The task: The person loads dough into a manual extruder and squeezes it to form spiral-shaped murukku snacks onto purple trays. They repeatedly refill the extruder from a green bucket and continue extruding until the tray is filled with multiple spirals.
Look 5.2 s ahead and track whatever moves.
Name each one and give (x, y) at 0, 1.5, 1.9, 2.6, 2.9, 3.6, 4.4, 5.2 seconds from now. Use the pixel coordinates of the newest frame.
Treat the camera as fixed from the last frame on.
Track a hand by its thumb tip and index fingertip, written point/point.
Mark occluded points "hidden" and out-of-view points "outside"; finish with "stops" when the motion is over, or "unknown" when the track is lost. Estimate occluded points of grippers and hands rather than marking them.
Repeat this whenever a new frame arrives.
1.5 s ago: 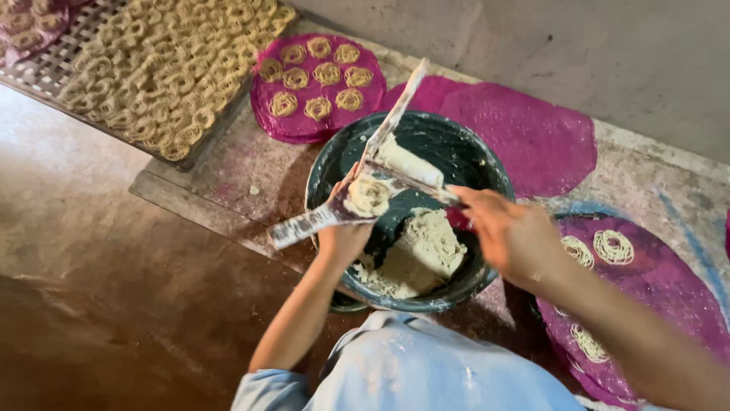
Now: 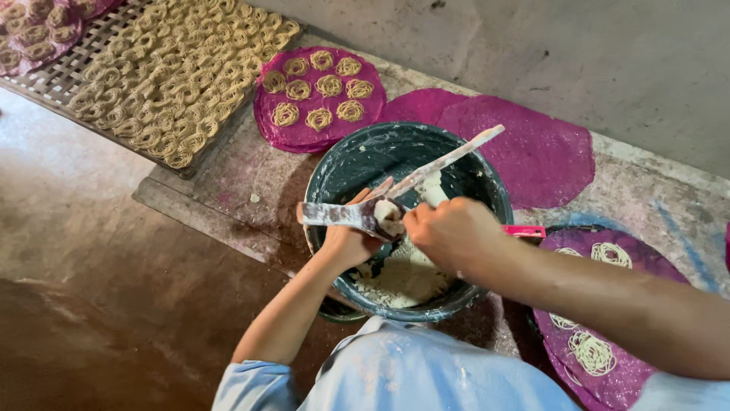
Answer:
wooden dough extruder: (386, 212) (596, 357) (676, 375) outside outside outside (643, 304) (655, 286)
wooden spatula: (399, 226) (425, 273) stops
round purple mesh tray: (616, 314) (616, 314) (616, 314) (588, 318) (597, 343) (601, 310) (637, 314) (637, 314)
left hand: (388, 239)/(384, 191) (582, 370)/(590, 345) (642, 406)/(677, 372) (572, 230)/(578, 223) (520, 317)/(520, 297) (534, 344)/(510, 310) (597, 212)/(631, 206) (595, 196)/(622, 199)
right hand: (428, 230)/(430, 226) outside/(673, 391) outside outside outside outside/(718, 392) (712, 365)/(687, 371) (712, 334)/(681, 367)

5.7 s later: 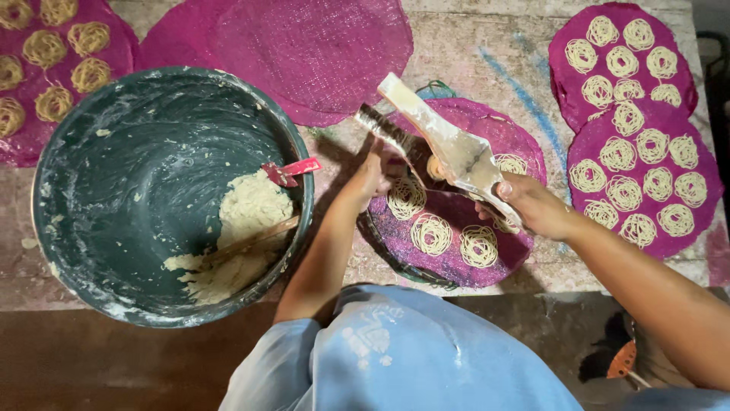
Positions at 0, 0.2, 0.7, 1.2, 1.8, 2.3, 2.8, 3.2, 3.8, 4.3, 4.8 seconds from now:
wooden dough extruder: (447, 158) (463, 154) (552, 191) (570, 203) (527, 198) (516, 173) (514, 163) (518, 161) (533, 168) (453, 185) (439, 159)
left hand: (375, 134)/(405, 154) (386, 188)/(388, 155) (402, 169)/(414, 169) (396, 188)/(399, 184) (456, 122)/(491, 109) (441, 96)/(461, 100) (441, 85)/(468, 85) (449, 145)/(456, 146) (373, 198)/(368, 172) (348, 116)/(400, 110) (345, 104)/(369, 110)
right hand: (503, 183)/(479, 193) (515, 187)/(489, 198) (630, 235)/(574, 232) (638, 244)/(582, 245) (578, 224)/(547, 248) (560, 199)/(546, 230) (558, 192)/(549, 217) (560, 193)/(539, 208) (582, 203)/(547, 198) (503, 195)/(486, 233) (483, 176)/(482, 194)

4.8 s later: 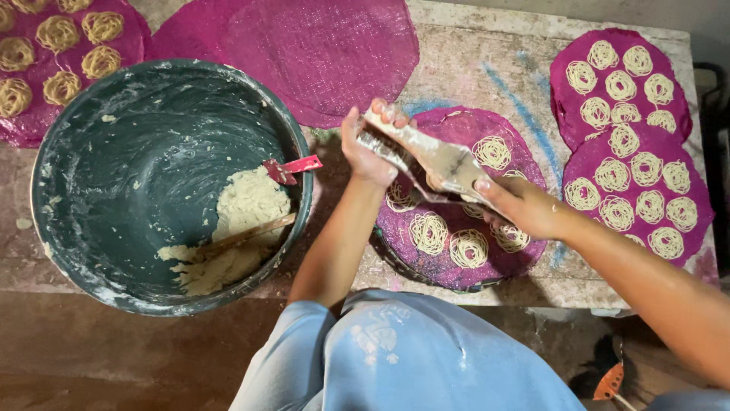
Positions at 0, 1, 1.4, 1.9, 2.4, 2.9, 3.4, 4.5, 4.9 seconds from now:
wooden dough extruder: (439, 166) (435, 144) (470, 180) (473, 158) (476, 145) (476, 133) (483, 123) (481, 102) (514, 88)
left hand: (351, 106)/(374, 114) (382, 145)/(395, 167) (385, 94)/(417, 108) (393, 88)/(413, 106) (400, 76)/(420, 94) (432, 131)/(436, 124) (413, 35)/(441, 56) (433, 53)/(468, 74) (464, 84)/(461, 71)
right hand: (481, 185)/(479, 203) (483, 173)/(473, 172) (519, 197)/(502, 233) (511, 176)/(509, 196) (520, 168)/(516, 177) (516, 159)/(513, 152) (521, 142)/(515, 170) (523, 121)/(518, 128) (541, 114)/(534, 120)

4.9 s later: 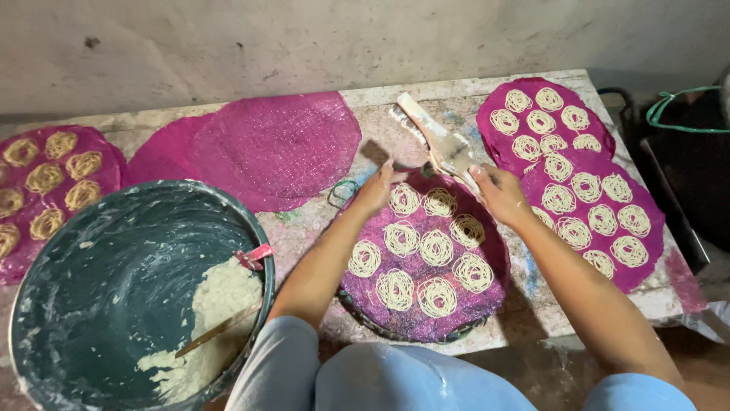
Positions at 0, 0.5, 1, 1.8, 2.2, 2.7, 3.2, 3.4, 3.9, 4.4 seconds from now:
wooden dough extruder: (443, 146) (307, 316) (129, 385) (90, 330) (73, 334) (61, 283) (111, 272) (69, 277) (12, 304) (59, 270)
wooden spatula: (217, 330) (217, 330) (217, 330) (217, 323) (162, 276) (162, 271) (173, 248) (184, 267) (197, 270) (186, 281)
left hand: (400, 151)/(399, 140) (336, 350)/(358, 306) (150, 378)/(173, 352) (113, 365)/(106, 347) (85, 386)/(99, 367) (98, 326)/(109, 302) (147, 322)/(131, 280) (101, 327)/(69, 270) (56, 303)/outside (88, 282)/outside
right hand: (469, 164)/(469, 168) (398, 331)/(383, 242) outside/(258, 382) (246, 306)/(245, 298) (212, 260)/(199, 259) (190, 279)/(180, 259) (206, 266)/(190, 242) (211, 266)/(196, 260) (248, 267)/(229, 256) (240, 286)/(227, 271)

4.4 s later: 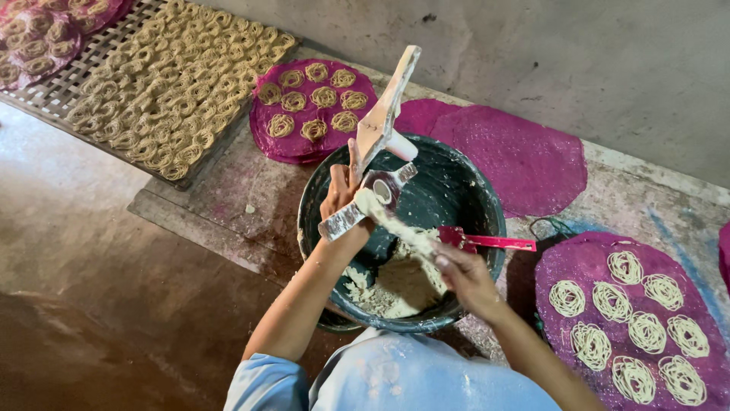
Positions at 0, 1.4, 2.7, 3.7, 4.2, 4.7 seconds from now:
wooden dough extruder: (376, 177) (338, 218) (378, 229) (385, 224) (350, 186) (341, 175)
wooden spatula: (405, 232) (399, 300) (394, 248) (394, 238) (377, 225) (388, 249)
left hand: (377, 195)/(348, 143) (349, 234)/(341, 211) (394, 251)/(390, 230) (393, 252)/(398, 209) (353, 193)/(341, 161) (350, 205)/(314, 155)
right hand: (445, 261)/(437, 242) (419, 305)/(402, 293) (435, 252)/(422, 247) (421, 244)/(415, 238) (412, 252)/(400, 225) (428, 271)/(418, 251)

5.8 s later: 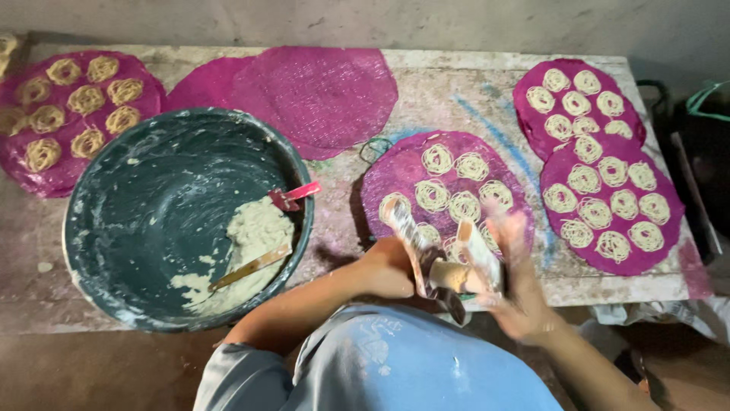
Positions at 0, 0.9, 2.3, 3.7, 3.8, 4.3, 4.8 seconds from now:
wooden dough extruder: (448, 272) (558, 261) (441, 222) (449, 197) (457, 190) (353, 105) (306, 134)
left hand: (433, 291)/(444, 266) (379, 157)/(382, 157) (363, 174)/(380, 154) (386, 217)/(393, 209) (386, 246)/(383, 213) (346, 271)/(344, 251) (346, 249)/(344, 230)
right hand: (483, 295)/(497, 223) (557, 338)/(545, 298) (503, 240)/(488, 260) (500, 226)/(479, 243) (503, 214)/(484, 230) (362, 143)/(390, 125) (360, 145)/(372, 115)

